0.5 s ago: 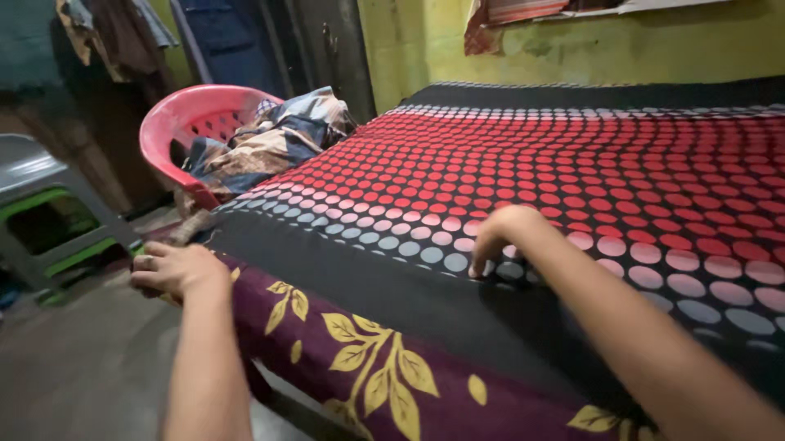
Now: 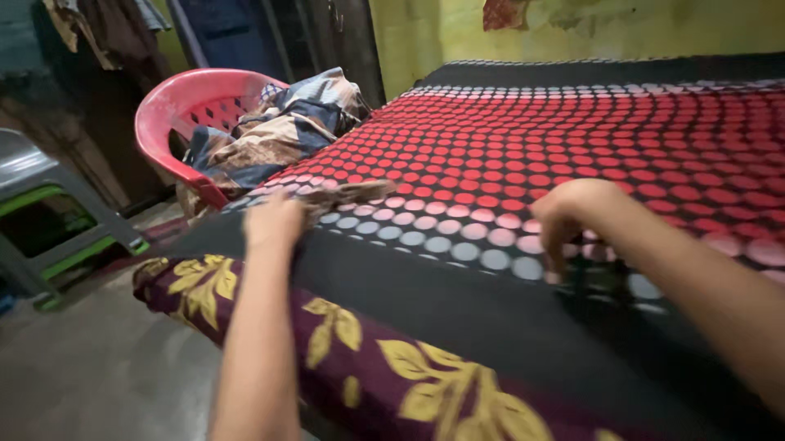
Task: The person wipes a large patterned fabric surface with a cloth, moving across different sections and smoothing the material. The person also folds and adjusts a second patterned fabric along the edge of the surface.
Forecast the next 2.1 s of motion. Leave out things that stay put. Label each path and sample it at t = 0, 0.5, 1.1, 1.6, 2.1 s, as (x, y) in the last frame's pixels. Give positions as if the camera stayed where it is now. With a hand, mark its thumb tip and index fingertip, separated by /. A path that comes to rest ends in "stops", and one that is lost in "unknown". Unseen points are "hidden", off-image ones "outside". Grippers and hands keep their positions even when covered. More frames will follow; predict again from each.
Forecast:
left hand: (296, 218)/(295, 218) (187, 166)/(188, 163) (288, 182)/(276, 163) (319, 189)/(311, 180) (286, 159)/(281, 152)
right hand: (538, 237)/(543, 214) (479, 227)/(481, 214) (432, 202)/(425, 178) (397, 193)/(412, 183) (398, 181)/(409, 167)

